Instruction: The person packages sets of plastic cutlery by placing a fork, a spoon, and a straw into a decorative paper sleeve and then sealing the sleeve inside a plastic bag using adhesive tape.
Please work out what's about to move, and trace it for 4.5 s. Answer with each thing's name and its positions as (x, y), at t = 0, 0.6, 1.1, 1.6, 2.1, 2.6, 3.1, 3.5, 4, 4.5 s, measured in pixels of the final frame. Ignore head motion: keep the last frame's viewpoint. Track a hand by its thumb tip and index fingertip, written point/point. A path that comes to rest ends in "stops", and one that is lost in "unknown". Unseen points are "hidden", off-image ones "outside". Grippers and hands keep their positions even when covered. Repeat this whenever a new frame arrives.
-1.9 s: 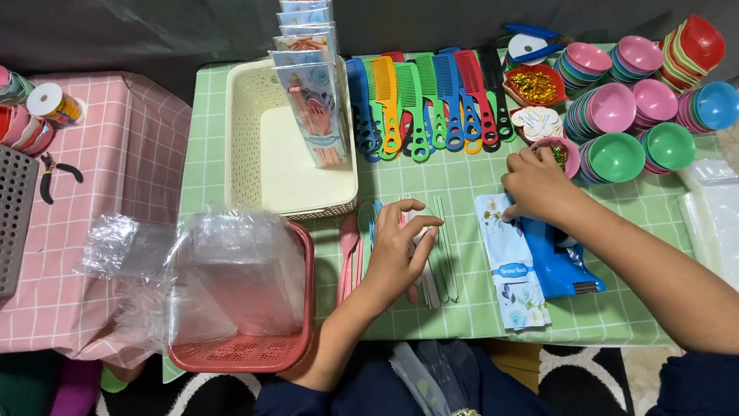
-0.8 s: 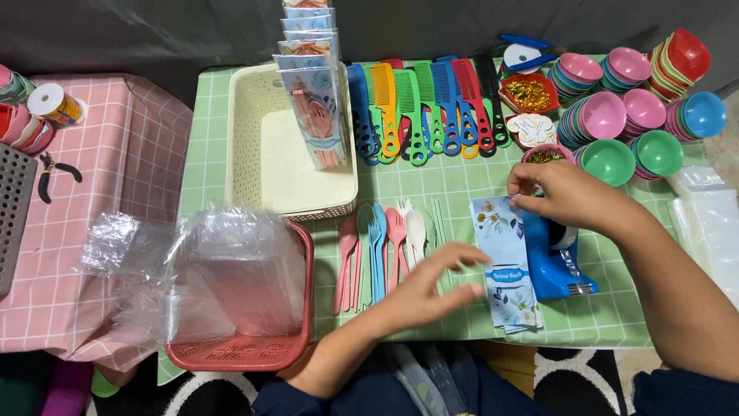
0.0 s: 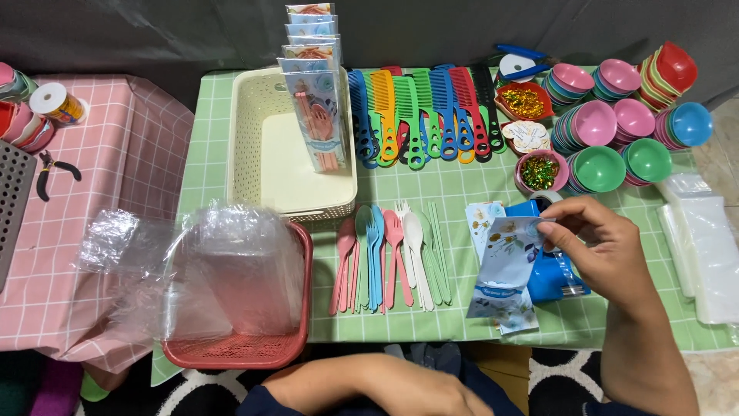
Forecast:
blue floral paper sleeve: (506, 268) (457, 280) (445, 238) (444, 239) (440, 213) (430, 209) (430, 219) (452, 200) (444, 203) (443, 204)
left hand: outside (446, 237)/(446, 240) (430, 221)/(426, 209) (428, 248)/(421, 250) (420, 245)/(419, 240) (414, 236)/(411, 231) (411, 230)/(412, 229) (399, 316)/(393, 291) (243, 260)/(180, 248) (222, 256)/(187, 247)
right hand: (542, 232)/(544, 218) (479, 218)/(475, 226) (448, 234)/(464, 249) (454, 236)/(462, 247) (446, 234)/(453, 232) (446, 243)/(452, 253) (441, 251)/(447, 261) (459, 243)/(463, 245) stops

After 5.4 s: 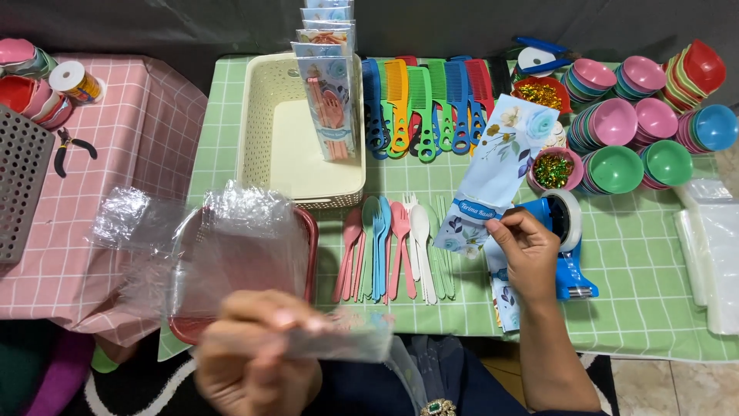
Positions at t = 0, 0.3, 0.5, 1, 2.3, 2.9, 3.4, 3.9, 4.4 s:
blue floral paper sleeve: (494, 177) (559, 132) (590, 106) (546, 92) (495, 98) (462, 118) (451, 140) (453, 161) (454, 182)
clear plastic bag: (318, 340) (437, 240) (440, 231) (443, 238) (443, 238) (444, 241) (440, 254) (433, 274) (432, 262)
left hand: (276, 355)/(280, 347) (415, 254)/(416, 243) (422, 241)/(428, 222) (427, 242)/(435, 238) (426, 231)/(437, 236) (431, 233)/(442, 236) (419, 221)/(439, 222) (411, 209)/(464, 219) (397, 201)/(458, 220)
right hand: (490, 226)/(497, 231) (539, 198)/(546, 200) (567, 173)/(573, 179) (553, 155)/(560, 154) (518, 147)/(522, 158) (485, 162)/(488, 166) (468, 179)/(469, 191) (451, 206)/(459, 188) (446, 202)/(455, 176)

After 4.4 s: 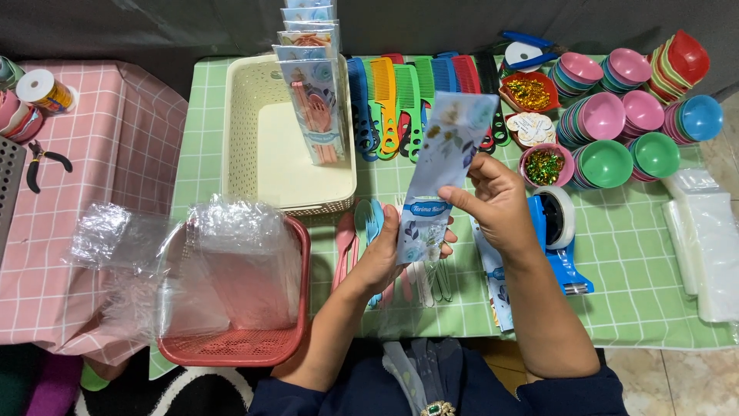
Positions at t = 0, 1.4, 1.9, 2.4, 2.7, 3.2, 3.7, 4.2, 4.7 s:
blue floral paper sleeve: (440, 179) (421, 202) (422, 211) (406, 205) (379, 200) (368, 198) (365, 197) (369, 199) (376, 201)
clear plastic bag: (420, 261) (418, 266) (416, 266) (403, 259) (383, 252) (374, 250) (371, 250) (374, 251) (380, 253)
green plastic spoon: hidden hidden hidden hidden (433, 253) (433, 253) (433, 253) (443, 250) (446, 241)
left hand: (383, 200)/(446, 217) (375, 199)/(440, 227) (387, 194)/(445, 224) (371, 183)/(430, 208) (344, 183)/(404, 201) (333, 183)/(396, 197) (331, 183)/(393, 198) (336, 183)/(396, 199) (342, 182)/(401, 200)
right hand: (433, 200)/(441, 173) (429, 202)/(438, 198) (444, 168)/(450, 128) (454, 161)/(459, 128) (443, 209)/(439, 203) (428, 236)/(423, 207) (430, 233)/(431, 201) (428, 228)/(429, 197) (443, 207)/(435, 187)

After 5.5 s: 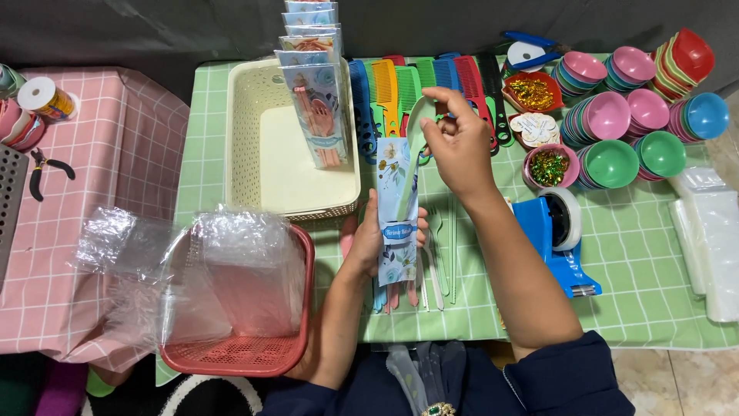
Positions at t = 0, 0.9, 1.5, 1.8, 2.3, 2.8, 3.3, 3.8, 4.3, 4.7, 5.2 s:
green plastic spoon: (412, 162) (400, 209) (397, 208) (398, 209) (398, 208) (406, 212) (407, 211) (404, 211) stops
green plastic fork: (439, 252) (439, 252) (439, 252) (440, 255) (456, 201) (414, 134) (408, 176) (401, 210) (400, 217) (399, 221) (396, 227)
right hand: (428, 121)/(425, 91) (404, 174)/(392, 151) (436, 191)/(432, 189) (421, 224)/(434, 210) (457, 167)/(455, 157) (435, 88)/(435, 76) (406, 134)/(398, 123) (397, 165)/(392, 165) (397, 175)/(391, 171) (405, 165)/(399, 162) (446, 203)/(455, 190)

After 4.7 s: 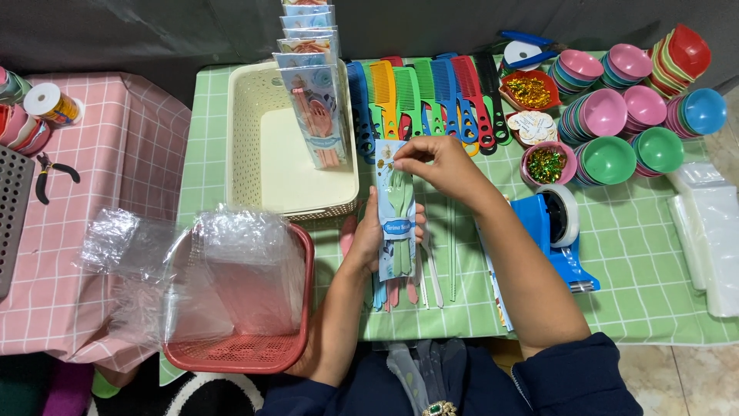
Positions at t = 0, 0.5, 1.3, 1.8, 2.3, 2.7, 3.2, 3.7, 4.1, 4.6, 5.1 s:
green plastic straw: (453, 250) (450, 249) (448, 166) (453, 159) (468, 136) (437, 118) (401, 142) (399, 157) (397, 169) (391, 191) (391, 204)
right hand: (403, 164)/(397, 161) (446, 201)/(455, 188) (454, 139)/(456, 123) (460, 139)/(469, 112) (483, 111)/(498, 74) (456, 76)/(466, 42) (405, 95)/(402, 67) (401, 108)/(399, 84) (393, 115)/(391, 97) (384, 141)/(383, 123) (403, 150)/(393, 142)

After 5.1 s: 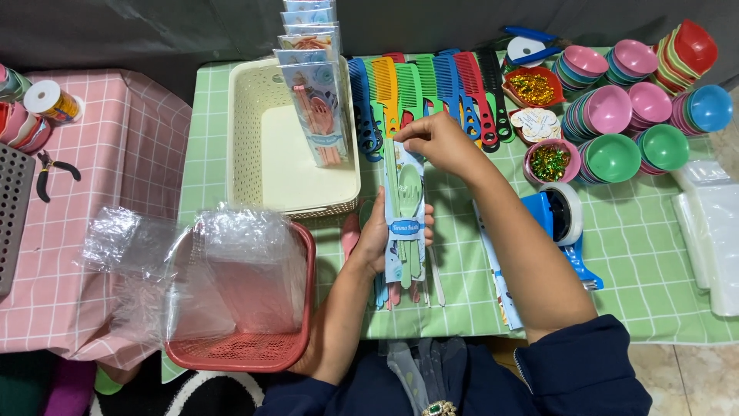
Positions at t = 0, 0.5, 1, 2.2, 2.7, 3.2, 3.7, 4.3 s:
blue floral paper sleeve: (404, 210) (407, 241) (465, 172) (460, 145) (458, 155) (439, 142) (435, 159) (437, 176)
clear plastic bag: (405, 257) (408, 267) (463, 175) (460, 138) (460, 145) (433, 118) (430, 138) (436, 159)
green plastic spoon: (412, 213) (415, 243) (472, 173) (464, 152) (462, 161) (448, 152) (444, 167) (445, 184)
green plastic fork: (406, 228) (410, 258) (466, 181) (459, 159) (457, 166) (444, 162) (441, 177) (441, 193)
green plastic straw: (394, 201) (394, 231) (455, 164) (447, 147) (446, 155) (428, 151) (424, 167) (427, 184)
left hand: (378, 184)/(430, 207) (379, 185)/(429, 201) (377, 185)/(435, 178) (437, 189)/(440, 169) (445, 184)/(439, 149) (436, 166)/(434, 159) (432, 177)/(427, 177) (416, 164)/(418, 163)
right hand: (406, 147)/(396, 139) (403, 190)/(402, 186) (486, 151)/(494, 147) (484, 109)/(488, 100) (486, 128)/(486, 125) (490, 188)/(526, 130) (447, 236)/(451, 233) (442, 245)/(458, 247)

